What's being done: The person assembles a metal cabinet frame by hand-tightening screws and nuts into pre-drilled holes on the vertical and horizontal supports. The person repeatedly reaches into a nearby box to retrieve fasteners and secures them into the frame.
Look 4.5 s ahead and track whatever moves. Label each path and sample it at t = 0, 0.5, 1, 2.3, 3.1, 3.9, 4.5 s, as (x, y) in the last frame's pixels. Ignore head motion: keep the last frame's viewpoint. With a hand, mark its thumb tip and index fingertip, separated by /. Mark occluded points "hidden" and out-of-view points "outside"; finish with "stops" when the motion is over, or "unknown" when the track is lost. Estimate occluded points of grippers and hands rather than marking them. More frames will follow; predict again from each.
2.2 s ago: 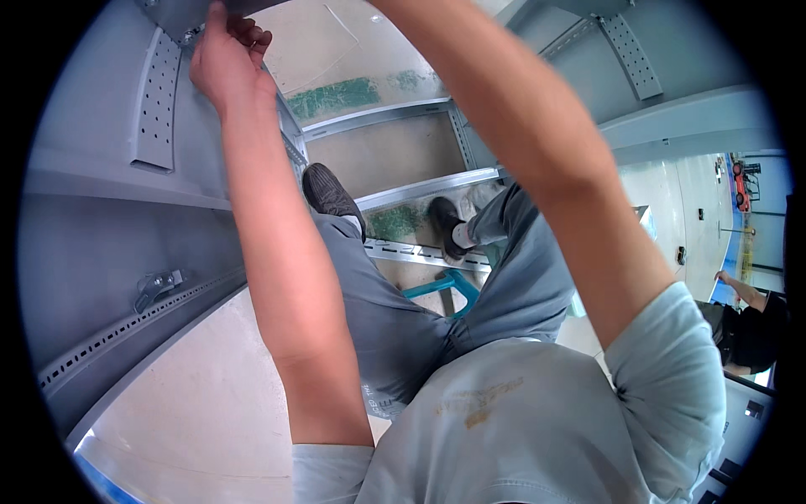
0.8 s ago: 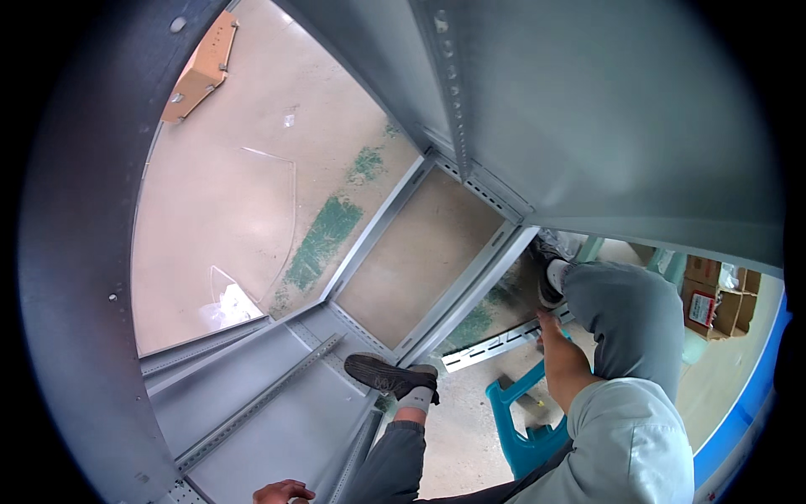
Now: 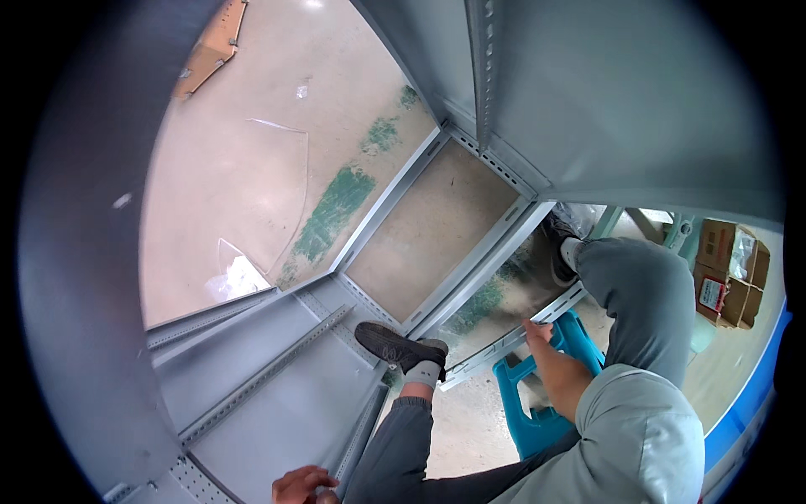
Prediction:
slotted metal rail: (516, 335) (489, 354) (477, 307) (333, 366) (329, 256) (320, 234) (309, 275)
left hand: (325, 491)/(314, 480) (373, 455)/(358, 451) (380, 415)/(366, 407) (249, 360)/(299, 304) (267, 274)/(295, 248) (253, 260)/(270, 249) (273, 267)/(289, 260)
right hand: (522, 320)/(546, 322) (479, 364)/(482, 363) (478, 352)/(491, 317) (314, 313)/(335, 278) (306, 316)/(325, 283) (703, 279)/(709, 265) (699, 259)/(699, 251)

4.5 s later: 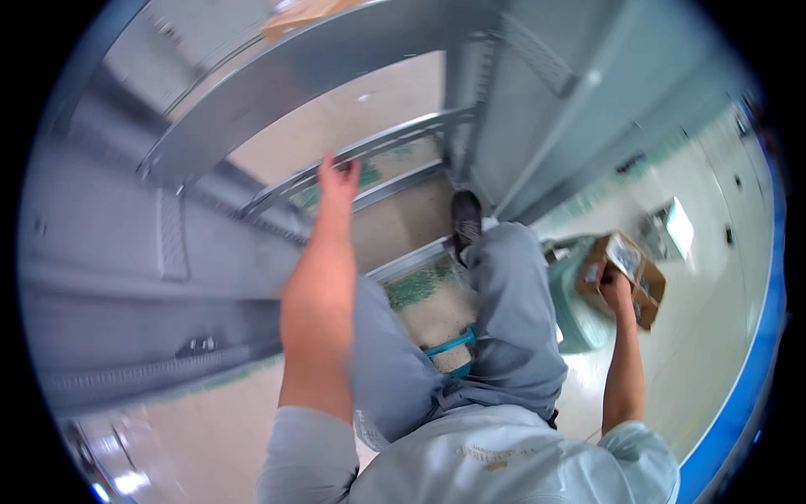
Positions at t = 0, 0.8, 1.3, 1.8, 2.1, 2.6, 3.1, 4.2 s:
small steel bolt: hidden hidden hidden (621, 294) (607, 290) (568, 250) (504, 195) (218, 188)
left hand: (327, 149)/(336, 153) (340, 142)/(350, 149) (340, 141)/(351, 150) (342, 141)/(352, 151) (343, 141)/(353, 150) (344, 140)/(353, 149) (350, 138)/(358, 145) (341, 143)/(345, 157)
right hand: (599, 277)/(600, 275) (607, 275)/(605, 272) (608, 277)/(604, 272) (617, 280)/(619, 285) (607, 294)/(610, 290) (559, 299)/(553, 295) (507, 199)/(503, 193) (218, 188)/(224, 188)

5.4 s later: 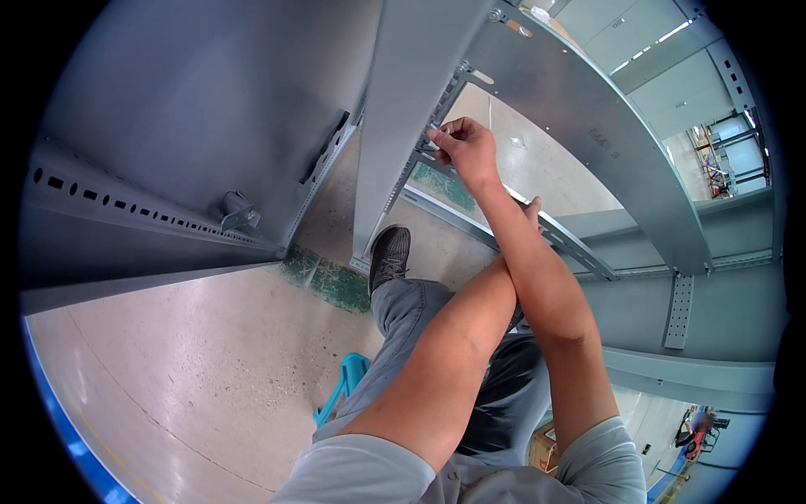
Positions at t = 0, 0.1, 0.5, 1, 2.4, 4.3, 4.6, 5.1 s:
slotted metal rail: (521, 205) (521, 205) (519, 203) (519, 203) (521, 206) (481, 184) stops
small steel bolt: (432, 130) (431, 131) (428, 137) hidden (423, 146) hidden hidden hidden
left hand: (538, 198)/(520, 204) (539, 197)/(518, 204) (540, 198)/(520, 206) (542, 197)/(526, 209) (540, 198)/(528, 206) (545, 203)/(551, 224) (544, 202)/(551, 225) (541, 196)/(545, 216)
right hand: (433, 131)/(444, 136) (430, 135)/(443, 139) (428, 140)/(440, 141) (426, 154)/(438, 153) (427, 149)/(438, 149) (424, 138)/(419, 133) (426, 143)/(419, 138) (432, 147)/(423, 144)

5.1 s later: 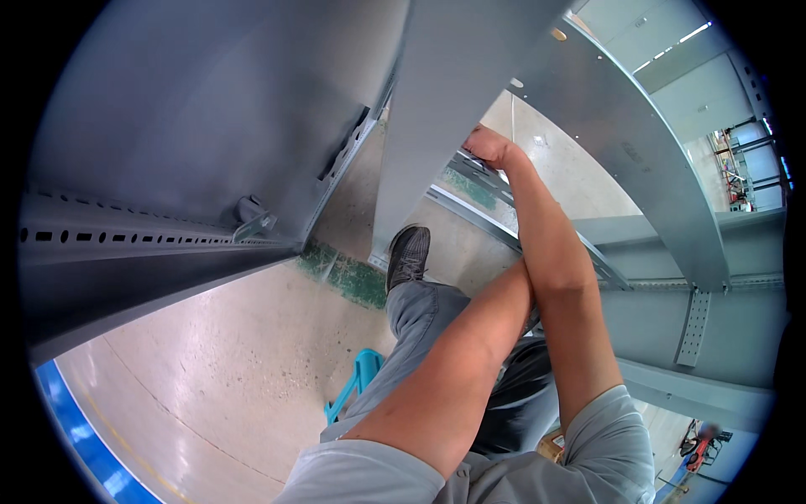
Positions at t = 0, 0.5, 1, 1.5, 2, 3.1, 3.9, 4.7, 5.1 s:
slotted metal rail: (505, 190) (557, 223) (546, 214) (546, 219) (547, 212) (544, 202) (546, 203) (556, 227) (550, 220)
left hand: (564, 201)/(567, 222) (564, 202)/(559, 221) (560, 203)/(548, 219) (525, 190)/(525, 202) (526, 165)/(518, 172) (510, 141)/(511, 162) (519, 148)/(515, 167) (587, 263)/(594, 252) (595, 257)/(600, 250)
right hand: (453, 146)/(443, 142) (451, 147)/(440, 144) (449, 145)/(438, 142) (506, 154)/(507, 133) (575, 244)/(570, 235) (585, 243)/(582, 238) (596, 230)/(591, 228) (595, 241)/(593, 237) (595, 242)/(592, 237)

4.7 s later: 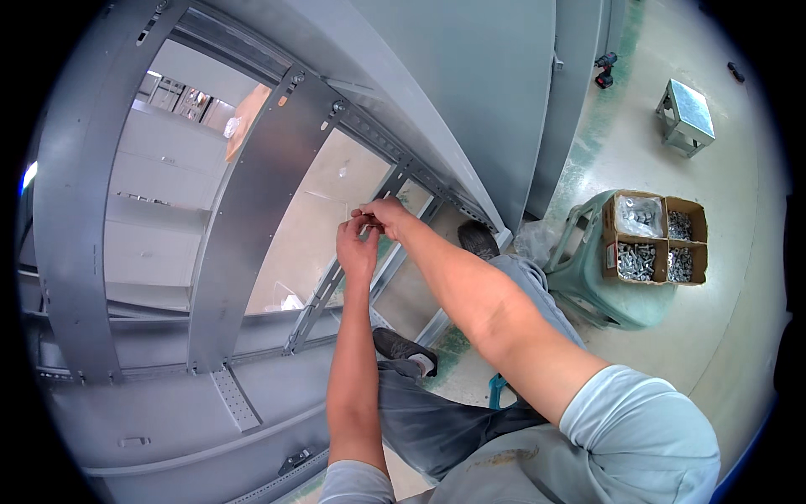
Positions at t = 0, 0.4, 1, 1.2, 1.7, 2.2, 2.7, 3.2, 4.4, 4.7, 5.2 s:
slotted metal rail: (339, 266) (339, 265) (365, 219) (366, 218) (360, 230) (367, 221) (363, 223) (363, 220) (356, 224) (357, 225) (357, 232)
small steel bolt: (361, 214) (370, 204) (360, 195) (363, 188) (375, 169) hidden hidden hidden hidden hidden hidden
left hand: (375, 227)/(364, 217) (371, 213)/(366, 203) (360, 196)/(360, 196) (359, 190)/(361, 189) (371, 167)/(374, 164) (391, 153)/(394, 150) (387, 154)/(389, 151) (389, 153)/(391, 153) (357, 118)/(364, 124) (372, 128)/(372, 137) (389, 152)/(388, 152)
right hand: (362, 205)/(358, 208) (367, 199)/(365, 200) (372, 193)/(375, 205) (375, 193)/(385, 206) (373, 196)/(391, 188) (369, 196)/(392, 187) stops

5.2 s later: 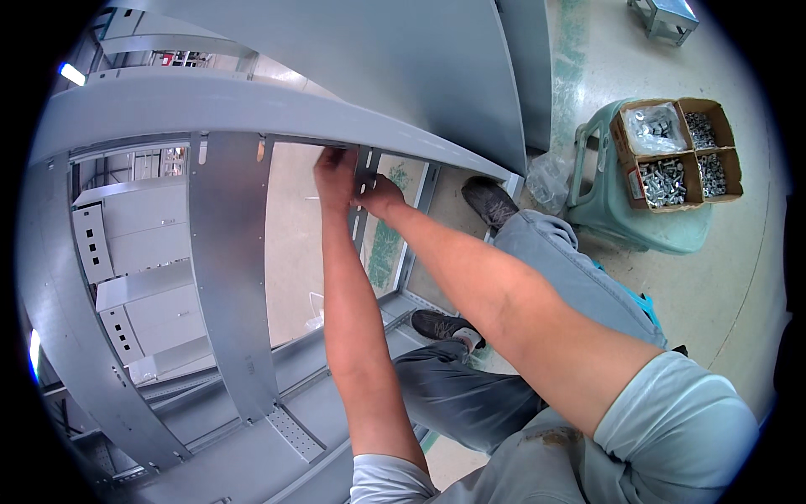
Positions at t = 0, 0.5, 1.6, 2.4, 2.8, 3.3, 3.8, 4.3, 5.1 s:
slotted metal rail: (356, 233) (357, 190) (345, 262) stops
left hand: (353, 144)/(353, 144) (352, 182)/(326, 170) (346, 416)/(364, 398) (360, 331)/(388, 320) (382, 301)/(413, 301) (365, 321)/(385, 321) (362, 339)/(376, 345) (365, 332)/(380, 339) (369, 331)/(384, 340)
right hand: (350, 200)/(368, 177) (364, 219)/(369, 213) (445, 286)/(433, 279) (647, 305)/(648, 288) (666, 376)/(657, 375) (701, 241)/(718, 224) (687, 222)/(706, 206) (685, 225)/(705, 207) (683, 226)/(702, 210)

